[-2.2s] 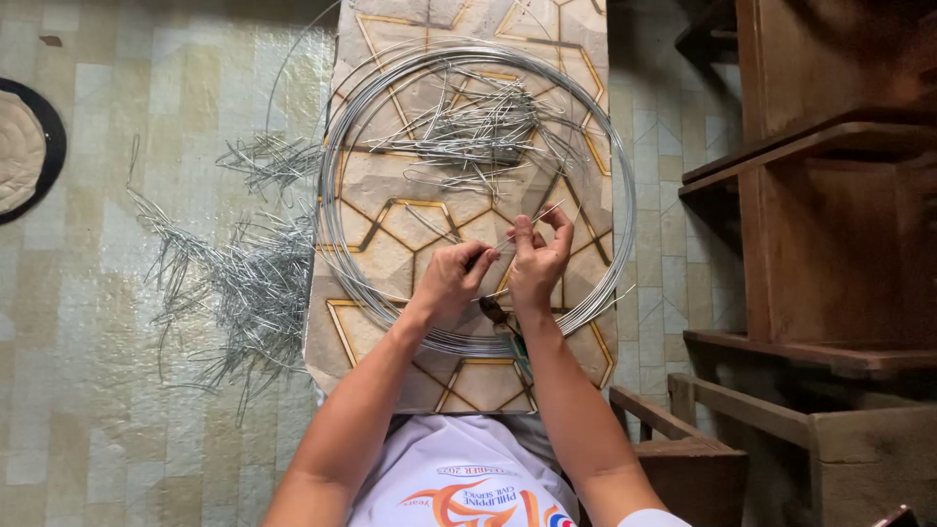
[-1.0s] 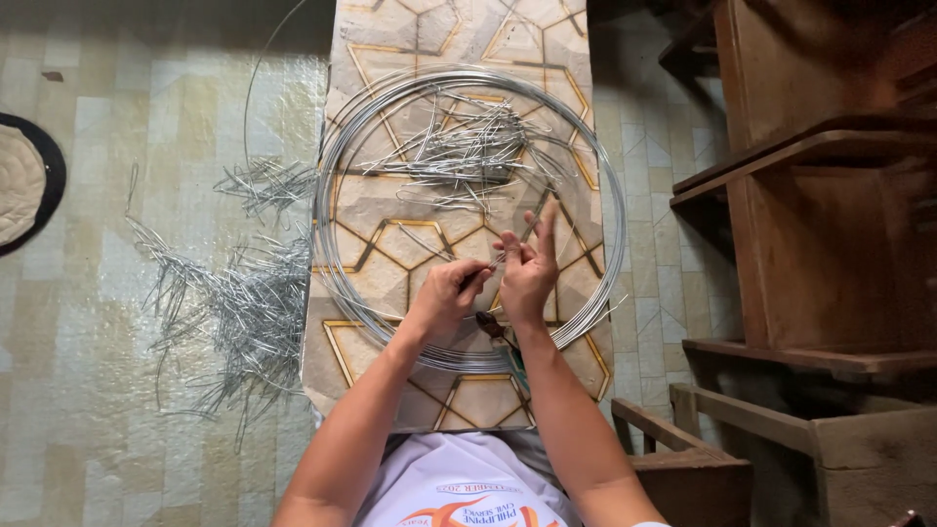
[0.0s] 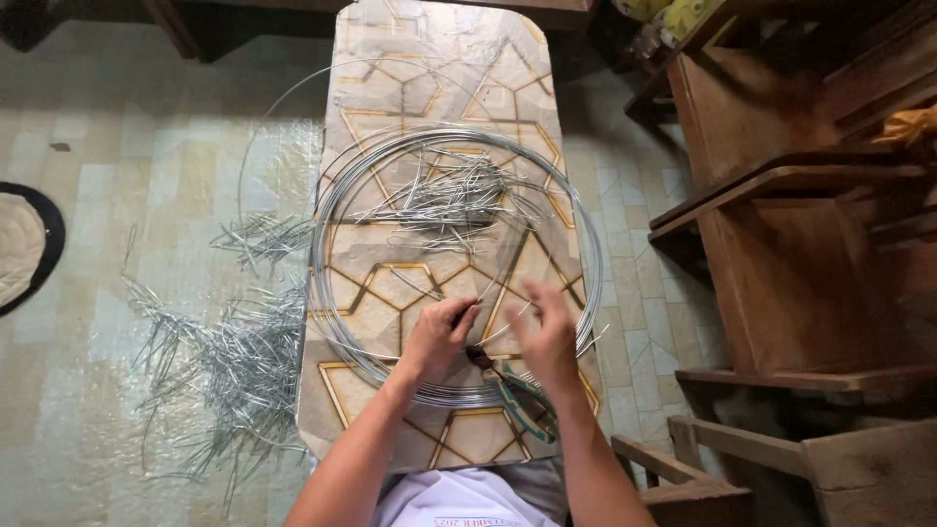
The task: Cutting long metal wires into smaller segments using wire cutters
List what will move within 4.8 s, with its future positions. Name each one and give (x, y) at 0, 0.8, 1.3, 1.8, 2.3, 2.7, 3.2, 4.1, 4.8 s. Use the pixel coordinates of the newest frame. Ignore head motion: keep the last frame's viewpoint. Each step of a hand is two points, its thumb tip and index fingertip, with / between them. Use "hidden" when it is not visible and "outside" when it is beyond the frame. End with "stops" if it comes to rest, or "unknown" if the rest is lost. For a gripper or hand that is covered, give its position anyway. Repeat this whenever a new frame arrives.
large coil of silver wire: (455, 266) (454, 262) (457, 268) (453, 251) (483, 241) (488, 257) (486, 256) (486, 252) (488, 259)
green-handled wire cutters: (512, 391) (463, 459) (489, 435) stops
left hand: (478, 307)/(484, 302) (478, 309)/(480, 303) (480, 309)/(481, 316) (488, 319)/(495, 314) (464, 328)/(475, 323) (442, 319)/(446, 315) (437, 312)/(438, 311) (443, 293)/(448, 289) (448, 302)/(453, 296)
right hand: (502, 306)/(522, 282) (477, 461)/(466, 431) (529, 406)/(518, 321) (516, 367)/(527, 361) (495, 368)/(514, 364) (426, 376)/(440, 364) (519, 320)/(539, 291) (479, 314)/(497, 280) (476, 318)/(475, 314)

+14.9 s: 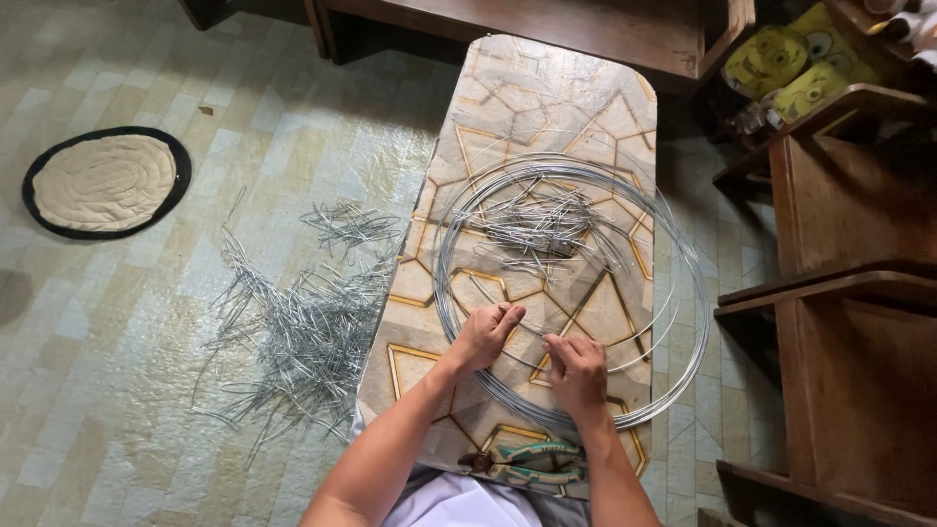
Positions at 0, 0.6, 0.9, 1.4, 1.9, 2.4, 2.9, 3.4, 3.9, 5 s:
left hand: (522, 307)/(505, 332) (518, 302)/(502, 332) (516, 300)/(502, 332) (515, 302)/(501, 335) (519, 305)/(504, 334) (521, 306)/(505, 334) (519, 305)/(504, 334) (519, 305)/(504, 334) (513, 301)/(502, 337) (524, 350)/(519, 348)
right hand: (544, 345)/(542, 341) (545, 346)/(540, 342) (544, 346)/(539, 342) (544, 346)/(538, 342) (543, 346)/(539, 341) (542, 347)/(539, 341) (542, 348)/(538, 343) (541, 347)/(538, 342) (544, 348)/(545, 343) (589, 380)/(626, 332)

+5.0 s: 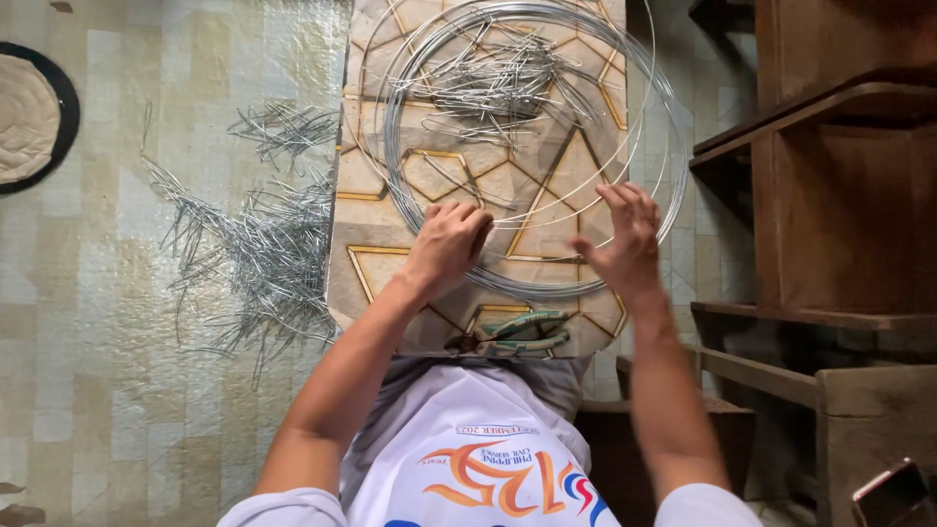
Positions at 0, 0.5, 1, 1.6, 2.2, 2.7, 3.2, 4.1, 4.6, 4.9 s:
large coil of silver wire: (534, 149) (534, 151) (518, 142) (525, 137) (497, 123) stops
left hand: (493, 228)/(487, 227) (493, 234)/(490, 230) (491, 238)/(489, 232) (493, 221)/(489, 219) (480, 214)/(480, 209) (488, 217)/(482, 214) (484, 215)/(479, 215) (477, 217)/(485, 214) (469, 233)/(491, 220) (475, 222)/(489, 218)
right hand: (564, 247)/(598, 189) (667, 246)/(669, 170) (653, 216)/(618, 162) (636, 212)/(655, 212) (546, 265)/(557, 253) (542, 222)/(556, 194) (514, 225)/(515, 214) (523, 220)/(494, 207) (525, 218)/(501, 213) (528, 221)/(503, 213)

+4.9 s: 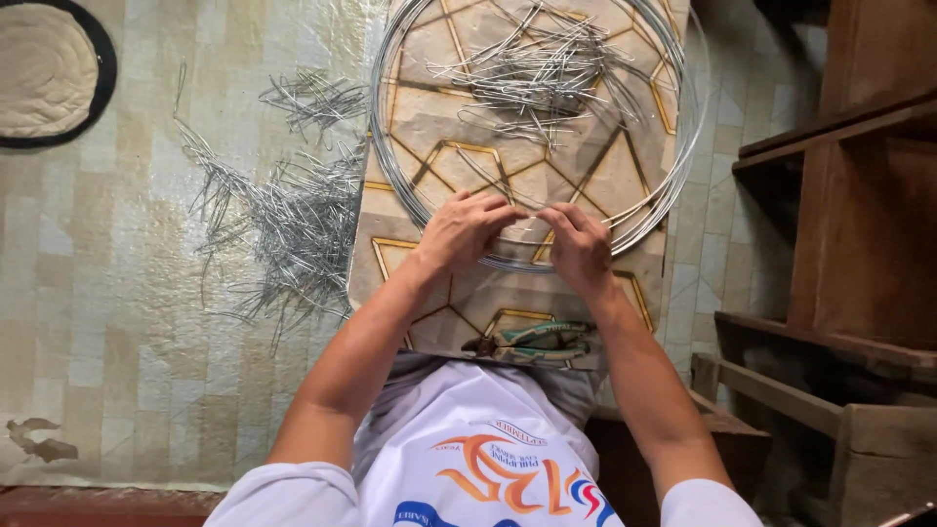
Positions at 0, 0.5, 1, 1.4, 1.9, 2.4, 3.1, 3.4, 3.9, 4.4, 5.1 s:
green-handled wire cutters: (530, 343) (530, 343) (530, 343) (530, 343) (530, 343) (530, 343) (530, 343) (525, 343) (572, 319) (578, 279) (576, 272)
left hand: (506, 222)/(520, 219) (516, 227)/(523, 215) (519, 227)/(526, 225) (510, 231)/(535, 225) (511, 235)/(532, 227) (518, 224)/(521, 221) (525, 233)/(524, 223) (527, 229)/(524, 221) (529, 216)/(523, 213) stops
right hand: (560, 224)/(536, 214) (543, 233)/(550, 210) (552, 228)/(550, 230) (558, 227)/(549, 228) (558, 228)/(544, 227) (539, 229)/(540, 223) (536, 292)/(555, 272) (541, 375)/(544, 340) (593, 328)/(584, 339) (588, 285)/(582, 306) (589, 280)/(585, 298)

